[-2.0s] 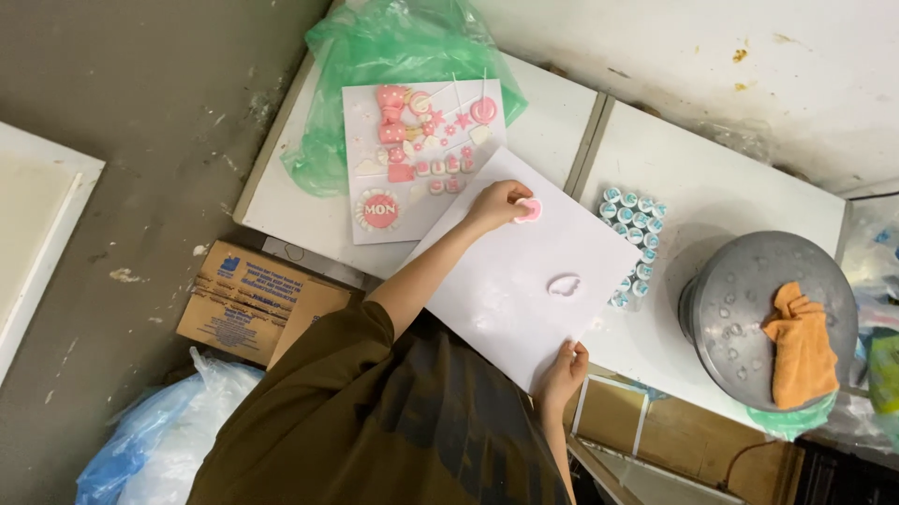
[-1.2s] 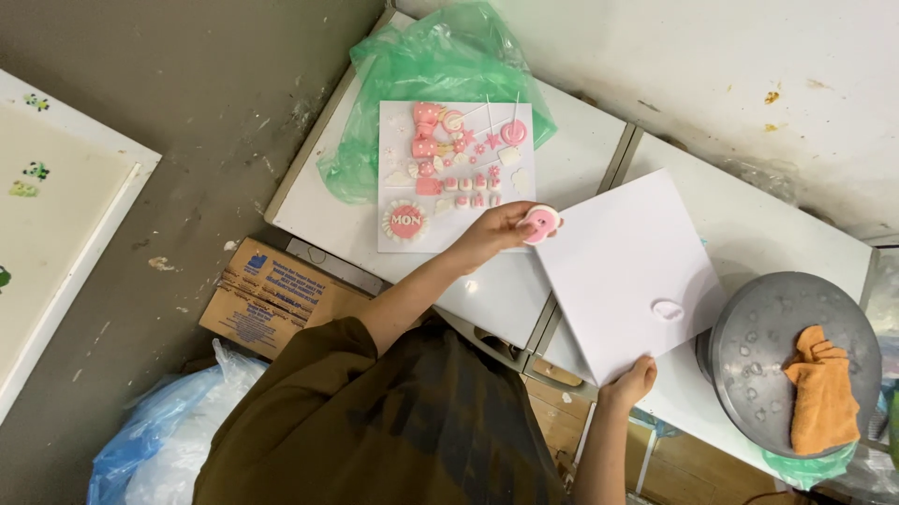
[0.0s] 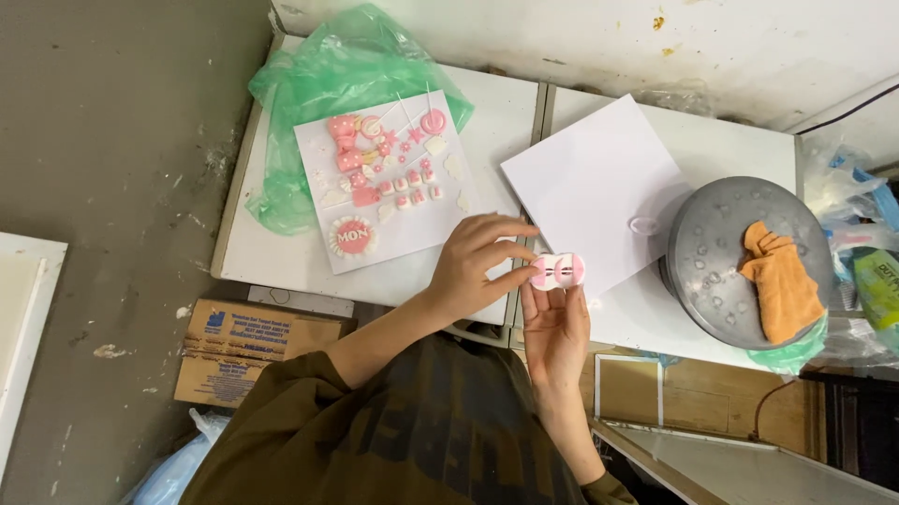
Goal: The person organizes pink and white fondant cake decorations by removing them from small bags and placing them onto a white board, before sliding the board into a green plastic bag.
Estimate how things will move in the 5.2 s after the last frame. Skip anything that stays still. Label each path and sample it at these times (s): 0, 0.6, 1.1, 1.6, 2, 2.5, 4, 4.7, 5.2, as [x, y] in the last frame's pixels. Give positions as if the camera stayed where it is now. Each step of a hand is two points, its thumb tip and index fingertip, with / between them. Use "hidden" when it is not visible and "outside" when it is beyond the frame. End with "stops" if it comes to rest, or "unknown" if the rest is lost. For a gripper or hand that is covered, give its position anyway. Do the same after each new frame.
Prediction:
pink and white oval fondant plaque: [558, 271] [532, 277] [612, 353] [807, 455] outside outside outside [700, 335] [438, 221]
left hand: [534, 269]/[529, 259] [522, 291]/[518, 287] [584, 311]/[599, 321] [749, 394]/[788, 431] [845, 416]/outside [778, 397]/[796, 414] [597, 362]/[601, 356] [570, 372]/[586, 368] [404, 315]/[422, 304]
right hand: [582, 287]/[564, 258] [557, 279]/[540, 268] [645, 367]/[636, 342] [821, 461]/[816, 426] outside outside outside [711, 344]/[714, 326] [443, 221]/[448, 206]

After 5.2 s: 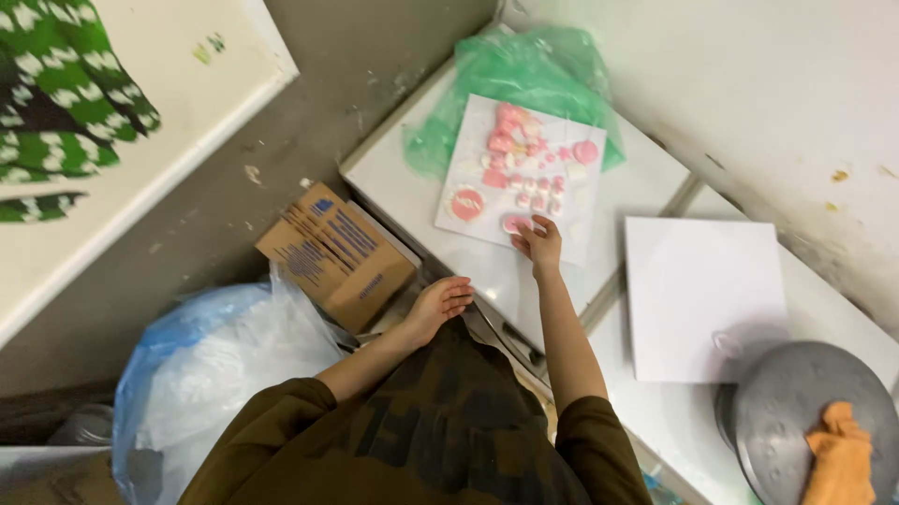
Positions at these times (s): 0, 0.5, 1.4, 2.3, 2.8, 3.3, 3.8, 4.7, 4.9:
pink and white oval fondant plaque: [517, 224] [517, 177] [527, 169] [556, 164] [605, 87] [601, 134] [606, 143] [614, 152] [609, 154]
pink and white fondant letter block: [523, 201] [523, 201] [523, 201] [531, 169] [534, 146] [528, 159] hidden hidden hidden
pink and white fondant letter block: [539, 203] [539, 203] [539, 203] [539, 203] [539, 203] [539, 203] [545, 168] hidden hidden
left hand: [449, 280]/[467, 282] [441, 264]/[456, 271] [451, 254]/[464, 260] [520, 214]/[521, 193] [510, 215]/[510, 196] [508, 224]/[507, 210] [527, 215]/[525, 202] [547, 220]/[547, 211] [544, 227]/[545, 218]
right hand: [522, 226]/[531, 217] [510, 237]/[531, 225] [503, 238]/[522, 220] [517, 260]/[535, 248] [565, 209]/[582, 203] [563, 247]/[579, 241] [563, 254]/[579, 247] [566, 260]/[581, 254] [565, 261]/[581, 254]

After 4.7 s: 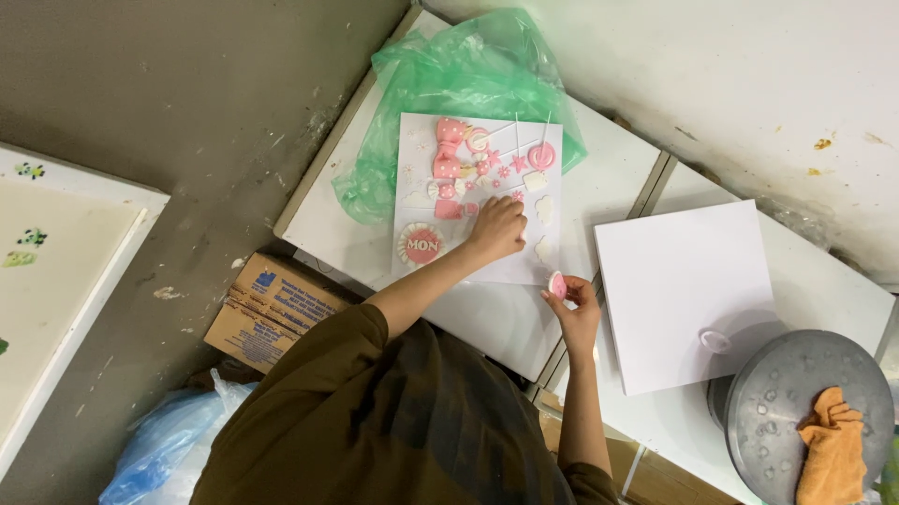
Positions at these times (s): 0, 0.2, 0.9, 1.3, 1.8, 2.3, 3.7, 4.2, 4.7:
pink and white oval fondant plaque: [558, 285] [557, 285] [549, 246] [499, 226] [475, 256] stops
white board with pink fondant decorations: [478, 199] [478, 199] [478, 199] [478, 199] [478, 199] [486, 189] [457, 223] stops
pink and white fondant letter block: hidden hidden [500, 247] [468, 276] stops
pink and white fondant letter block: [518, 234] [519, 245] [489, 280] stops
left hand: [519, 240]/[517, 230] [517, 247]/[516, 237] [501, 258]/[498, 242] [479, 261]/[470, 242] [447, 255]/[440, 242] [407, 235]/[403, 227] [367, 243]/[373, 234] stops
right hand: [544, 292]/[561, 281] [544, 292]/[560, 281] [535, 254]/[554, 241] [491, 241]/[501, 218] [534, 240]/[542, 231] [566, 249]/[567, 242] [526, 168]/[530, 156] [503, 168]/[507, 152] [513, 174]/[523, 166]

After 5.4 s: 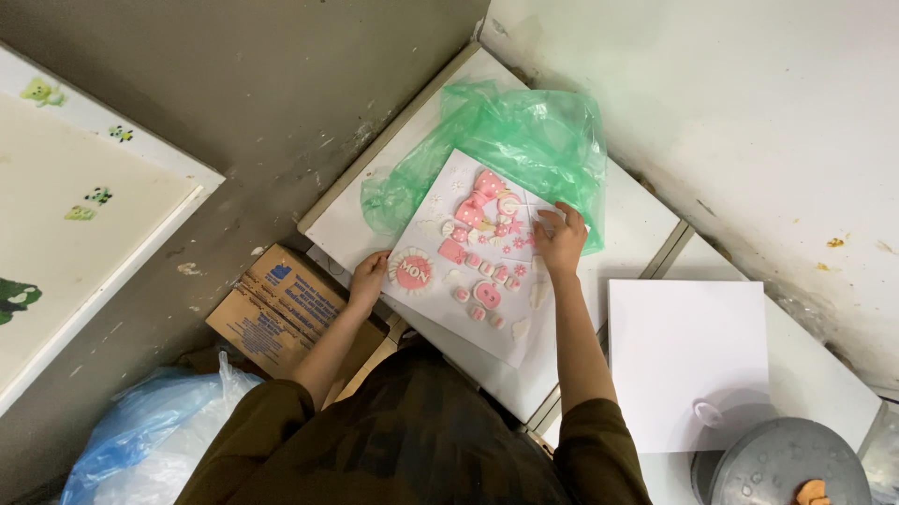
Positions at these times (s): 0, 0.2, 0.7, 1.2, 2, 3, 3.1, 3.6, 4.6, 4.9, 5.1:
plain white square board: [688, 366] [688, 366] [688, 366] [688, 366] [688, 366] [662, 368] [644, 335] stops
white board with pink fondant decorations: [476, 257] [476, 258] [475, 257] [483, 252] [482, 252] [479, 246] [473, 246] [480, 227] [480, 227] [480, 227] [477, 211]
left hand: [385, 258]/[392, 253] [385, 258]/[393, 253] [383, 258]/[390, 254] [384, 255]/[393, 252] [382, 255]/[390, 251] [383, 252]/[392, 250] [376, 253]/[384, 250] [436, 292]/[425, 269] [473, 409]/[478, 388] [389, 272]/[385, 254] [380, 214]/[378, 208]
right hand: [536, 226]/[541, 214] [531, 231]/[532, 209] [556, 233]/[553, 218] [549, 267]/[547, 254] [541, 280]/[551, 263] [644, 421]/[657, 409] [643, 453]/[660, 443] outside unknown

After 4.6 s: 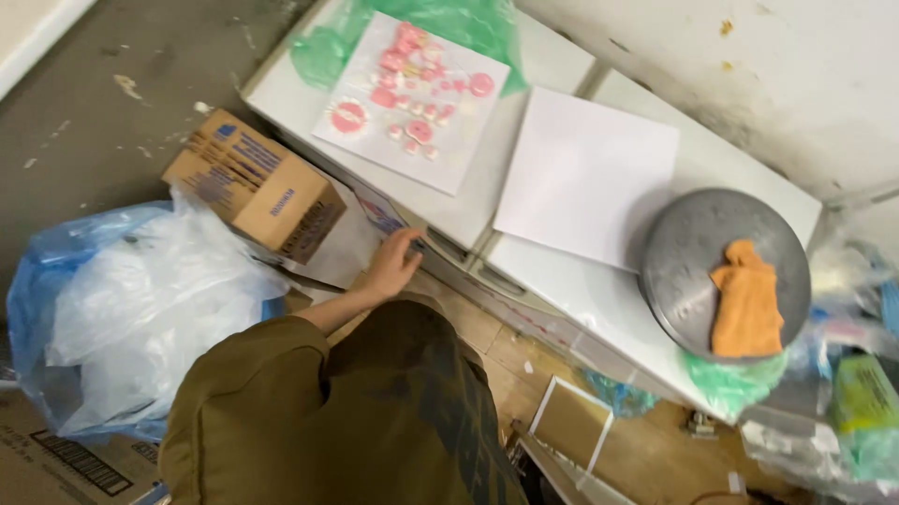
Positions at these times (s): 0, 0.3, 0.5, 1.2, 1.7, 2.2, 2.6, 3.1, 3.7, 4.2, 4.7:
pink and white oval fondant plaque: [419, 132] [419, 132] [419, 132] [391, 130] [401, 180] [430, 249] [396, 241] [381, 194] [399, 172] [386, 173] [371, 169]
white board with pink fondant decorations: [412, 102] [412, 102] [415, 115] [409, 131] [435, 172] [472, 242] [438, 237] [428, 201] [450, 180] [435, 182] [418, 178]
green plastic bag: [407, 28] [407, 28] [407, 28] [407, 28] [407, 28] [378, 28] [392, 11] [376, 11] [377, 16] [373, 51] [387, 69]
pink and white fondant letter block: [395, 132] [395, 132] [395, 132] [364, 129] [366, 171] [401, 233] [364, 227] [350, 174] [373, 147] [360, 149] [346, 146]
pink and white fondant letter block: [412, 147] [412, 147] [412, 147] [381, 144] [385, 194] [411, 263] [378, 256] [360, 204] [377, 176] [365, 178] [351, 175]
pink and white fondant letter block: [430, 153] [430, 153] [430, 153] [401, 148] [409, 205] [432, 281] [399, 274] [380, 224] [389, 199] [378, 200] [364, 195]
pink swirl fondant lollipop: [480, 84] [480, 84] [480, 84] [448, 74] [487, 129] [525, 221] [493, 206] [475, 182] [488, 186] [477, 180] [462, 172]
left hand: [420, 255]/[422, 235] [328, 146]/[321, 126] [322, 119]/[321, 118] [309, 107]/[315, 114] [307, 108]/[319, 123] [316, 21]/[312, 14] outside [347, 57]/[337, 21] [323, 117]/[329, 87] [418, 93]/[420, 87] [442, 107]/[449, 92]

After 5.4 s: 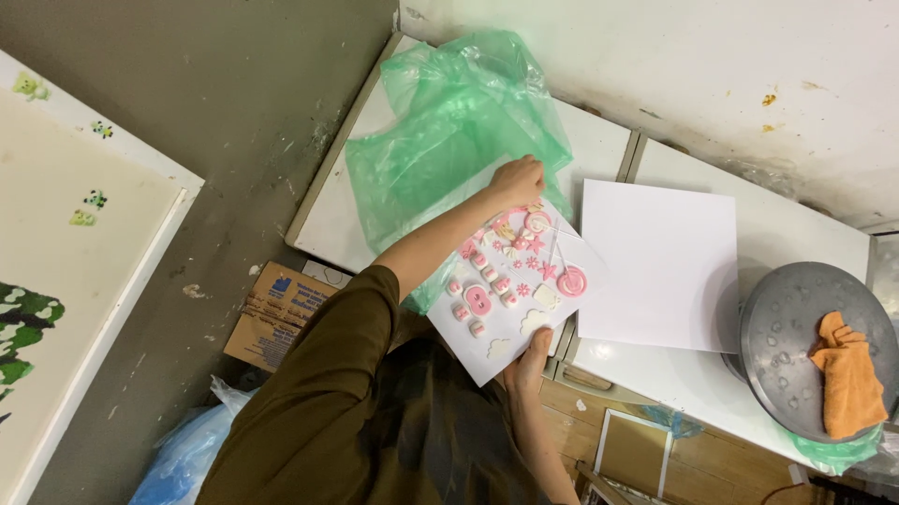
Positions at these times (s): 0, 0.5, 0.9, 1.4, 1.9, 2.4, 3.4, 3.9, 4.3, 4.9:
pink and white oval fondant plaque: [478, 299] [471, 274] [460, 233] [443, 205] [437, 185] [439, 192] [411, 188] stops
white board with pink fondant decorations: [494, 269] [486, 245] [475, 209] [460, 180] [457, 165] [456, 169] [434, 170] stops
green plastic bag: [457, 168] [465, 168] [457, 162] [446, 159] [451, 163] [457, 165] [441, 166] [436, 168] [444, 162] [431, 167]
pink and white fondant letter block: [461, 311] [454, 286] hidden hidden hidden hidden hidden hidden hidden hidden
pink and white fondant letter block: [478, 328] [470, 302] hidden hidden hidden hidden hidden hidden hidden hidden
pink swirl fondant lollipop: [570, 281] [561, 260] [537, 226] [514, 195] [507, 185] [507, 192] [474, 200] stops
left hand: [541, 183]/[536, 182] [546, 217]/[539, 209] [434, 270]/[409, 256] [419, 262]/[409, 253] [432, 279]/[428, 268] [426, 278]/[426, 287] [442, 279]/[422, 259] [436, 266]/[439, 255] [434, 262]/[435, 260] [421, 256]/[399, 259]
right hand: [550, 328]/[541, 308] [537, 302]/[530, 286] [521, 262]/[510, 245] [507, 230]/[497, 219] [498, 217]/[488, 209] [500, 224]/[489, 212] [532, 213]/[542, 209] [479, 250]/[488, 240] [497, 239]/[488, 245] [486, 234]/[518, 228]

